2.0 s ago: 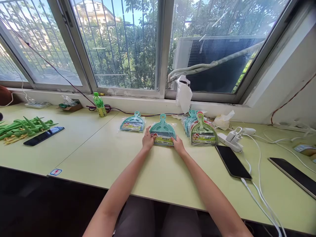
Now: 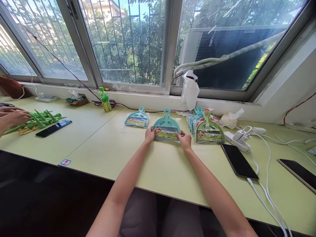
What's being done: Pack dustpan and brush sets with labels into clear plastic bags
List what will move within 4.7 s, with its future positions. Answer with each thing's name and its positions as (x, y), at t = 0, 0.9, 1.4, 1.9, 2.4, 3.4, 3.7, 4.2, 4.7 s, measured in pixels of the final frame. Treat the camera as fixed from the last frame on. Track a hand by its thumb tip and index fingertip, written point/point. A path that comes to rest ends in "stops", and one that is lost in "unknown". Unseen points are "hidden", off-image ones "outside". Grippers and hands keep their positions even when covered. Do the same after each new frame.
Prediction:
bagged teal dustpan and brush set: (166, 129) (170, 130) (169, 130) (143, 126) (142, 122) hidden hidden hidden hidden
left hand: (156, 129)/(157, 127) (128, 123)/(128, 123) (133, 123)/(132, 123) (132, 123)/(131, 124) (130, 120)/(131, 121) (134, 124)/(133, 122) (132, 123)/(132, 121) stops
right hand: (175, 132)/(177, 130) (179, 133)/(182, 131) (177, 133)/(180, 131) (153, 123)/(154, 121) (152, 119)/(153, 116) (153, 121)/(153, 119) (153, 122)/(152, 118) (153, 122)/(152, 118) (136, 124)/(134, 123)

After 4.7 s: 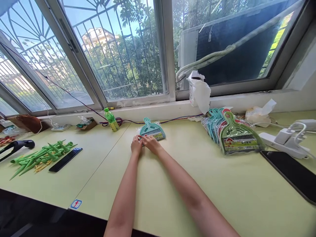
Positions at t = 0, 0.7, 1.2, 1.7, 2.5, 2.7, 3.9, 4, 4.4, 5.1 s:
left hand: (142, 139)/(142, 137) (156, 143)/(158, 137) (151, 143)/(149, 135) (150, 142)/(150, 137) (154, 143)/(154, 137) (154, 142)/(151, 135) (149, 138)/(148, 135) (150, 138)/(149, 135) (155, 140)/(155, 136) (148, 139)/(144, 134)
right hand: (147, 140)/(144, 140) (160, 135)/(159, 136) (162, 134)/(160, 136) (155, 136)/(150, 132) (156, 137)/(153, 136) (157, 137)/(155, 136) stops

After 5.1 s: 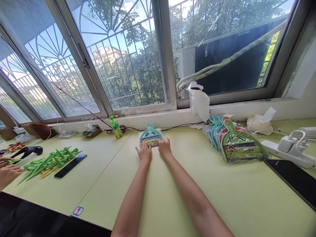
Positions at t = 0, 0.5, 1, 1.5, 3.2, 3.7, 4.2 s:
green dustpan: (240, 144) (240, 144) (240, 144) (240, 144) (202, 160) (180, 150) (179, 151)
green brush with grey bristles: (239, 142) (239, 142) (239, 142) (239, 142) (198, 158) (178, 148) (176, 149)
colorful printed label card: (242, 151) (242, 151) (242, 151) (242, 151) (210, 168) (185, 155) (184, 156)
clear plastic bag: (240, 145) (240, 145) (240, 145) (240, 145) (202, 160) (181, 152) (179, 152)
left hand: (150, 147)/(146, 142) (154, 149)/(156, 143) stops
right hand: (161, 144)/(157, 141) (158, 145)/(156, 141) (159, 145)/(152, 139) (207, 157)/(195, 144) (189, 171)/(174, 161) (193, 163)/(186, 154) (194, 159)/(193, 161)

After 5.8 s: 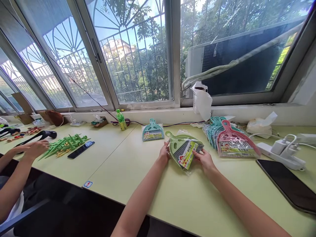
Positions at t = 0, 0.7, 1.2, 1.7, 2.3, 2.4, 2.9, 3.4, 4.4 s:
green dustpan: (185, 149) (179, 155) (178, 156) (183, 151) (183, 147) (184, 146) (170, 141) (172, 142) (186, 148)
green brush with grey bristles: (182, 148) (177, 155) (176, 155) (181, 150) (182, 147) (183, 145) (169, 142) (171, 144) (184, 149)
colorful printed label card: (188, 155) (187, 159) (187, 159) (192, 154) (191, 151) (192, 150) (204, 151) (203, 152) (205, 149)
clear plastic bag: (185, 151) (176, 152) (171, 153) (138, 142) (138, 147) stops
left hand: (165, 141)/(171, 142) (165, 140)/(164, 139) (163, 140)/(163, 143) (133, 140)/(124, 137) (172, 142)/(166, 138) (177, 146)/(175, 142) (162, 137)/(162, 139) (165, 137)/(164, 138) (178, 144)/(177, 142)
right hand: (191, 150)/(195, 148) (187, 153)/(188, 149) (186, 152)/(186, 148) (192, 149)/(194, 145) (193, 146)/(194, 143) (193, 147)/(194, 144) (205, 151)/(203, 140) (200, 151)/(198, 146) (189, 149)/(187, 144)

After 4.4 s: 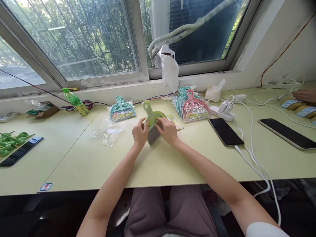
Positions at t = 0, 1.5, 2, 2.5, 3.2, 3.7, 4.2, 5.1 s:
green dustpan: (156, 124) (146, 132) (144, 133) (144, 133) (143, 132) (143, 132) (144, 133) (164, 144)
green brush with grey bristles: (154, 125) (168, 129) (172, 135) (172, 135) (172, 135) (172, 135) (170, 130) (162, 143)
left hand: (147, 121)/(147, 119) (137, 125)/(137, 129) (135, 124)/(136, 126) (133, 124)/(134, 126) (134, 123)/(135, 126) (134, 124)/(135, 126) (135, 124)/(136, 126) (145, 129)/(148, 127)
right hand: (159, 124)/(157, 119) (167, 120)/(171, 121) (171, 125)/(175, 127) (173, 123)/(175, 125) (174, 121)/(175, 123) (171, 129)/(174, 128) (167, 124)/(170, 125) (157, 133)/(161, 132)

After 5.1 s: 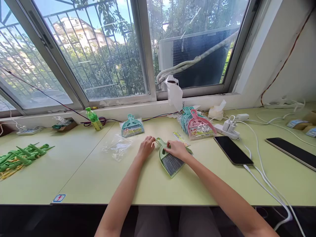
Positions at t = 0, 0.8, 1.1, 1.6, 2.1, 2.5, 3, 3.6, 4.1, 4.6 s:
green dustpan: (172, 160) (170, 159) (171, 159) (172, 159) (173, 159) (173, 159) (172, 157) (168, 150) (167, 149) (159, 140)
green brush with grey bristles: (170, 159) (170, 159) (172, 159) (172, 159) (173, 159) (173, 159) (174, 156) (168, 149) (166, 149) (159, 141)
left hand: (154, 144)/(156, 142) (157, 144)/(161, 141) (157, 144)/(162, 141) (157, 145)/(162, 142) (158, 145)/(161, 144) (158, 145)/(162, 144) (157, 143)/(162, 141) (159, 138)/(166, 141) (158, 145)/(161, 141) (154, 140)/(153, 136)
right hand: (165, 148)/(169, 148) (162, 147)/(166, 147) (163, 147)/(166, 147) (163, 146)/(166, 147) (164, 146)/(167, 147) (164, 146)/(166, 147) (167, 141)/(167, 138) (170, 136)/(171, 137) (174, 133)/(169, 137) (177, 142)/(174, 138)

